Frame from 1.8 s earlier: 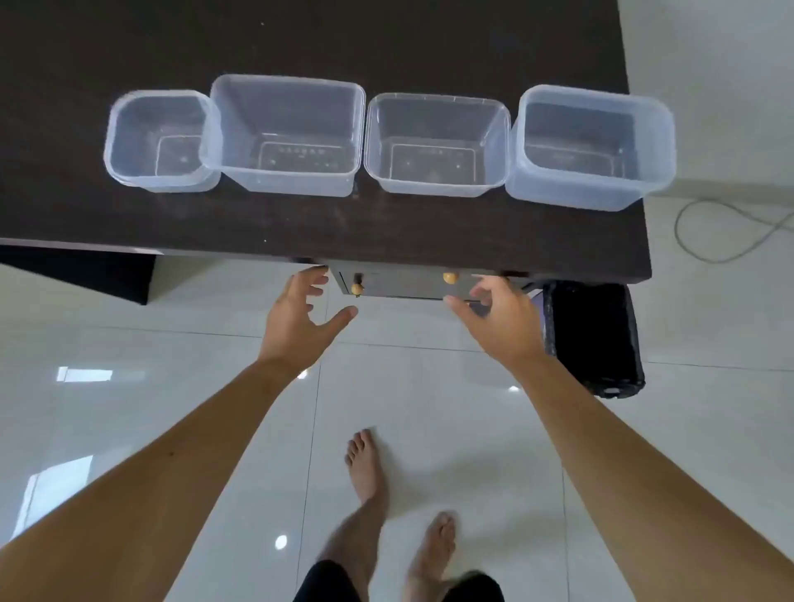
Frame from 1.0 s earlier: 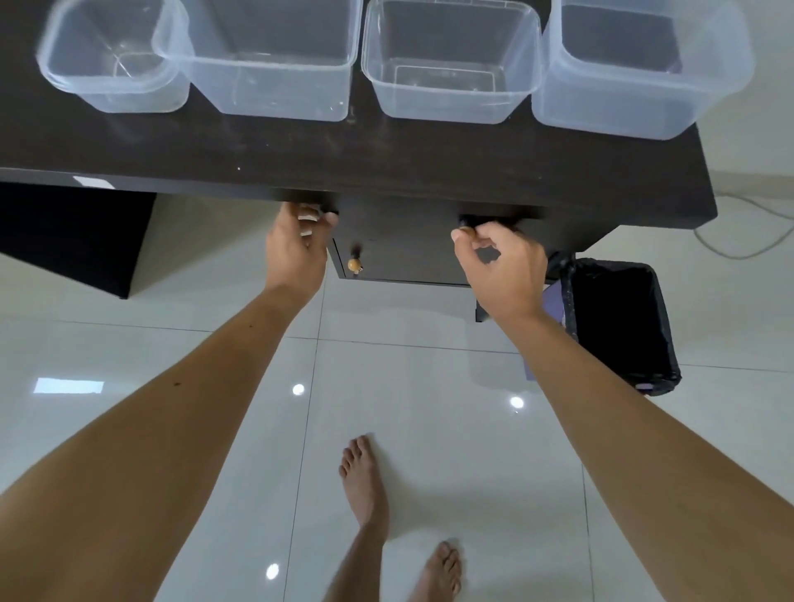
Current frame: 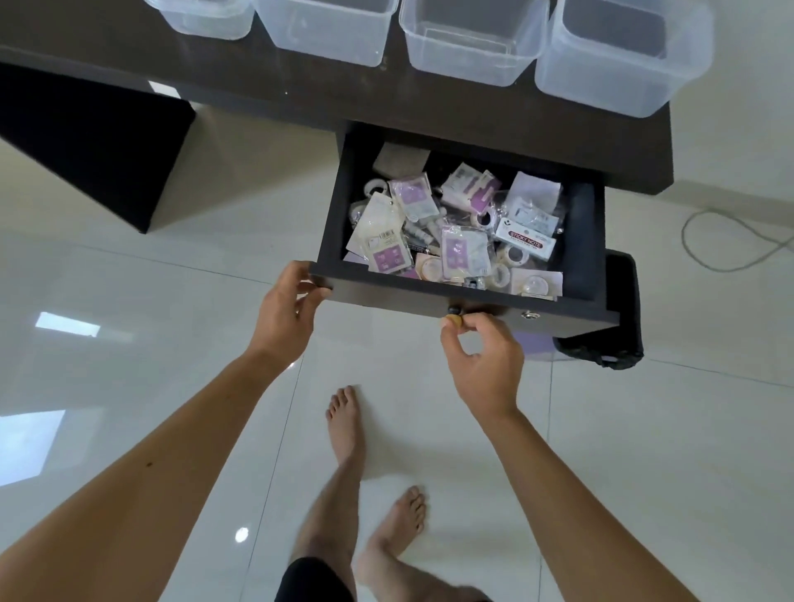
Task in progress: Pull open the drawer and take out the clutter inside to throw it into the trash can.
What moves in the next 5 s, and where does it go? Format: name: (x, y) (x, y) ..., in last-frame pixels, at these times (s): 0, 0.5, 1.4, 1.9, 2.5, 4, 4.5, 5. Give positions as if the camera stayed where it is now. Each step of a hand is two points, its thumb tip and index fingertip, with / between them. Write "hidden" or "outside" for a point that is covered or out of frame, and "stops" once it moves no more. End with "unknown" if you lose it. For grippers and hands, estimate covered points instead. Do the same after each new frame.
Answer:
bunch of plastic wrappers and packaging: (413, 199) (413, 199) (414, 216) (423, 221) (419, 245) (433, 255) (424, 242) (422, 231)
purple and white blister package: (464, 252) (464, 252) (469, 268) (474, 231) (421, 235) hidden hidden hidden
torn purple and white package: (470, 189) (470, 189) (470, 189) (470, 189) (469, 203) (441, 244) (430, 232) hidden
sticky note wrapper: (527, 231) (527, 231) (527, 231) (527, 231) (527, 231) (518, 244) (512, 246) (451, 248)
left hand: (317, 288)/(319, 274) (317, 312)/(318, 299) (413, 240)/(397, 195) (420, 214)/(413, 209) (409, 241)/(416, 208) (426, 245)/(440, 231) (417, 239)/(424, 220) (436, 222)/(433, 209)
right hand: (452, 322)/(457, 331) (448, 343)/(454, 348) (465, 291)/(476, 247) (484, 235)/(485, 220) (468, 233)/(471, 209) (509, 250)/(538, 207) (515, 232)/(524, 230) (457, 223)/(469, 218)

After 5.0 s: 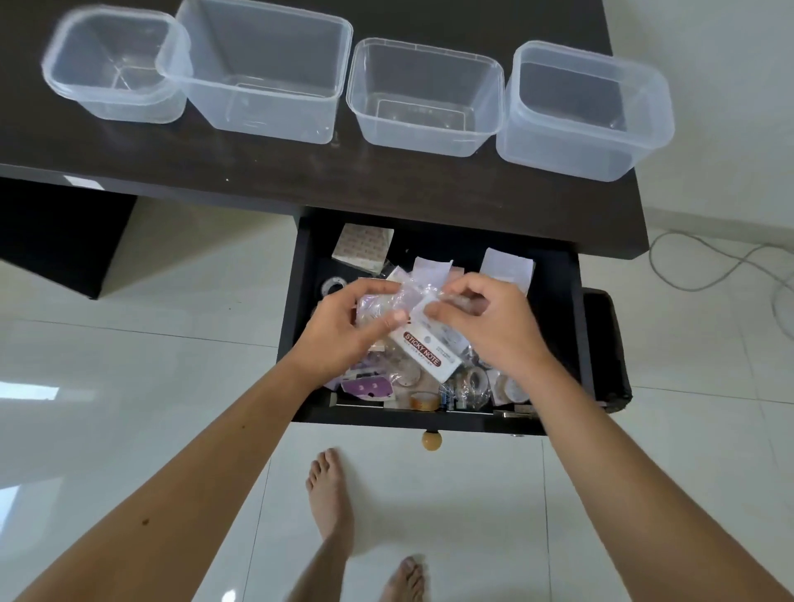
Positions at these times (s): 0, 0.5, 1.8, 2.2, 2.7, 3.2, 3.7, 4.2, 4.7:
bunch of plastic wrappers and packaging: (391, 317) (389, 306) (392, 319) (382, 304) (377, 293) (375, 298) (389, 295) (279, 267) (281, 282)
sticky note wrapper: (424, 338) (387, 321) (394, 335) (378, 319) (377, 309) (383, 312) hidden hidden hidden
clear plastic bag: hidden hidden hidden (434, 313) (459, 280) (445, 280) (410, 298) hidden hidden
small purple battery card: (364, 367) (364, 367) (364, 367) (364, 367) (364, 367) (364, 367) (364, 367) (358, 357) (371, 347)
left hand: (405, 311)/(401, 290) (365, 310)/(377, 257) (399, 330)/(396, 294) (364, 304)/(378, 262) (363, 299)/(381, 282) (374, 285)/(373, 283) (390, 306)/(382, 279) (282, 291)/(267, 259) (281, 300)/(268, 266)
right hand: (428, 306)/(441, 299) (462, 351)/(474, 314) (418, 313)/(429, 301) (435, 326)/(447, 311) (491, 306)/(492, 290) (459, 312)/(457, 298) (421, 334)/(421, 321) (364, 365)/(368, 306) (378, 354)/(376, 341)

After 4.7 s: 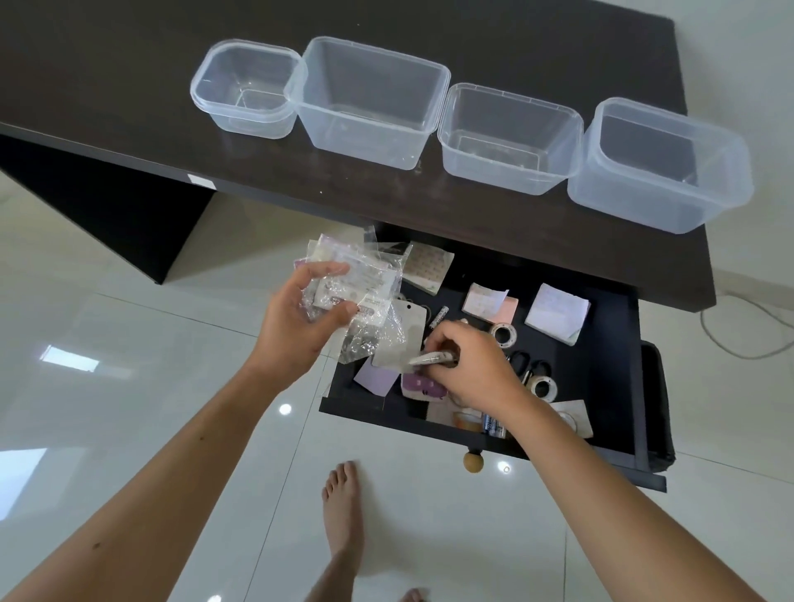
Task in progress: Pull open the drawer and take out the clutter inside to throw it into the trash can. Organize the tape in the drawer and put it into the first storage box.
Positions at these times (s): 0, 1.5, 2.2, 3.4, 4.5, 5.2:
bunch of plastic wrappers and packaging: (355, 288) (631, 377) (762, 398) (690, 409) hidden hidden
small purple battery card: (428, 360) (667, 383) (786, 404) hidden hidden hidden
handful of small tape rolls: (451, 392) (451, 392) (451, 392) (451, 392) (462, 394) (467, 386)
left hand: (351, 305)/(345, 272) (612, 385)/(588, 305) (763, 387)/(753, 356) (708, 388)/(683, 354) (460, 406)/(486, 378) (469, 401)/(494, 379)
right hand: (428, 369)/(429, 356) (652, 373)/(682, 335) (764, 404)/(791, 386) (719, 401)/(729, 384) (522, 419)/(514, 388) (522, 421)/(511, 412)

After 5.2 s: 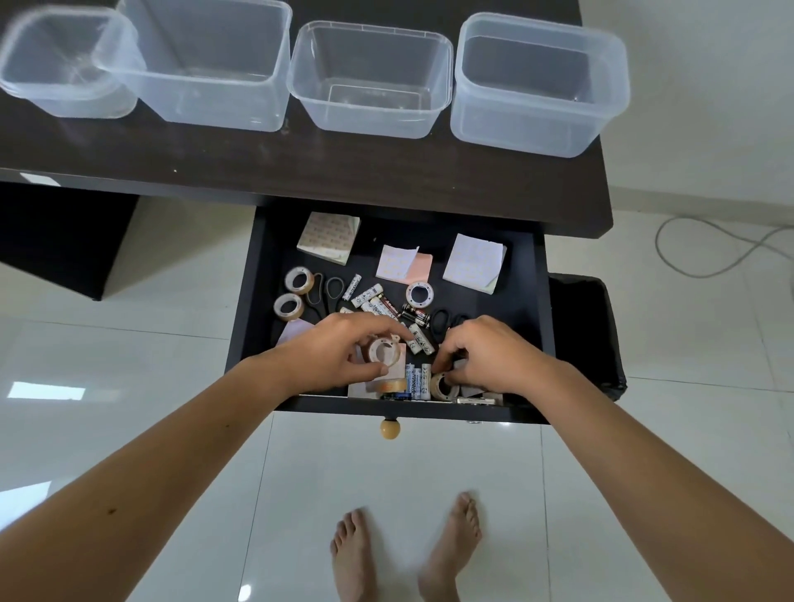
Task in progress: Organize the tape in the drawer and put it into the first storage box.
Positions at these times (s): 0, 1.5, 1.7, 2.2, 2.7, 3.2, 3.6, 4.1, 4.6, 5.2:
handful of small tape rolls: (383, 353) (389, 352) (387, 341) (381, 333) (377, 318) (363, 317) (358, 322) (340, 310) (301, 287) (301, 282)
stack of small tan tape rolls: (419, 294) (429, 295) (433, 302) (465, 307) (470, 333) (468, 335) (485, 337) (487, 372) (472, 352) (469, 353)
left hand: (382, 368)/(406, 342) (395, 350)/(405, 344) (395, 360)/(403, 329) (388, 334)/(395, 319) (375, 319)/(392, 296) (375, 309)/(384, 305) (383, 340)/(389, 323) (367, 325)/(367, 308) (325, 283)/(292, 264) (318, 273)/(287, 261)
right hand: (446, 378)/(434, 371) (423, 310)/(414, 284) (425, 316)/(417, 289) (459, 321)/(442, 299) (480, 349)/(447, 325) (468, 342)/(445, 335) (479, 370)/(463, 354) (492, 375)/(465, 373) (488, 361)/(448, 354) (475, 363)/(437, 353)

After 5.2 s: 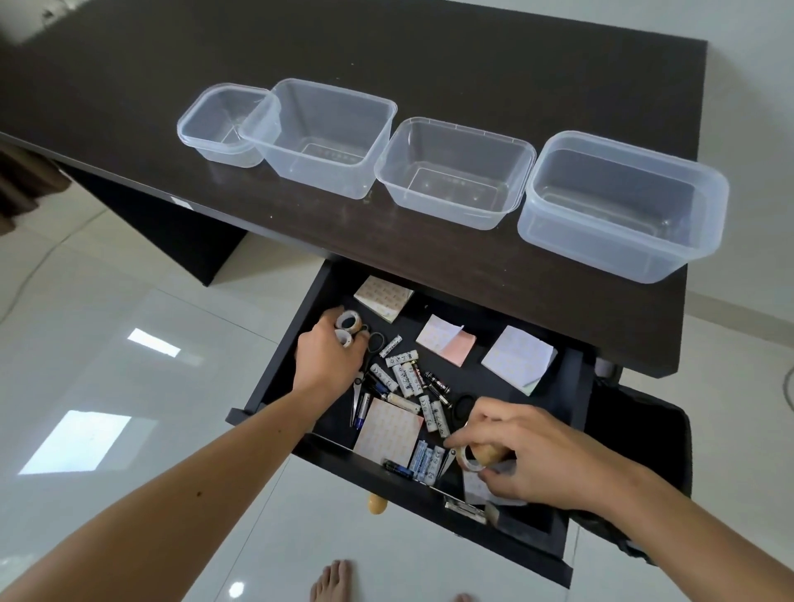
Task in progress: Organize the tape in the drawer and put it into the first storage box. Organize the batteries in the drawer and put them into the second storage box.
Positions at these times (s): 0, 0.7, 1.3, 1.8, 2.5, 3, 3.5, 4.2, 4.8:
handful of small tape rolls: (346, 329) (338, 330) (260, 353) (260, 351) (201, 169) (201, 101) (226, 118) stops
stack of small tan tape rolls: (483, 454) (446, 403) (349, 339) (348, 339) (274, 144) (243, 83) (236, 143) stops
left hand: (363, 326)/(341, 307) (359, 341)/(345, 313) (266, 371)/(276, 340) (262, 373)/(270, 336) (195, 164)/(191, 117) (201, 86)/(190, 53) (228, 113)/(202, 58) (168, 153)/(149, 113) (366, 415)/(381, 388)
right hand: (485, 468)/(446, 442) (430, 421)/(404, 400) (319, 347)/(327, 328) (305, 362)/(310, 333) (200, 155)/(207, 113) (206, 96)/(203, 53) (213, 87)/(208, 52) (312, 217)/(308, 188) (466, 450)/(461, 421)

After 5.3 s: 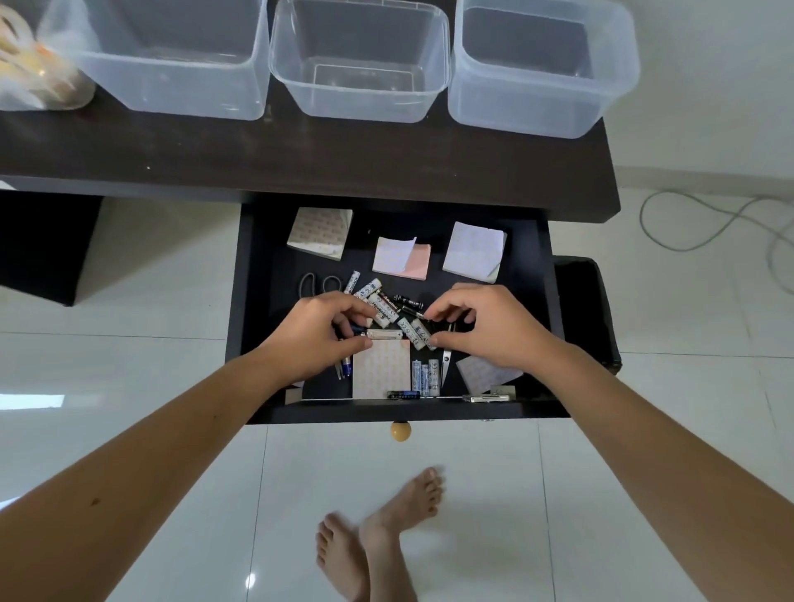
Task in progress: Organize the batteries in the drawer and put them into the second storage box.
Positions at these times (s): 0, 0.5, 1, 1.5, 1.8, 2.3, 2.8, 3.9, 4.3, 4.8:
handful of white batteries: (385, 334) (384, 334) (383, 325) (355, 292) (344, 298) (350, 286) (353, 287) (359, 298) (362, 301) (373, 310)
handful of white and black batteries: (413, 331) (417, 334) (431, 312) (440, 317) (426, 342) (432, 304) (441, 294) (441, 300) (438, 305) (439, 296)
left hand: (368, 344)/(376, 318) (383, 347)/(392, 320) (373, 323)/(383, 316) (339, 287)/(370, 286) (361, 298)/(364, 292) (371, 295)/(370, 275) (371, 288)/(372, 284) (384, 315)/(385, 294) (386, 311)/(383, 293) (392, 320)/(389, 300)
right hand: (432, 342)/(426, 319) (425, 355)/(418, 323) (435, 328)/(433, 316) (433, 345)/(417, 339) (414, 372)/(407, 351) (415, 314)/(400, 296) (416, 307)/(413, 290) (402, 335)/(428, 318) (414, 326)/(419, 316) (416, 316)/(412, 299)

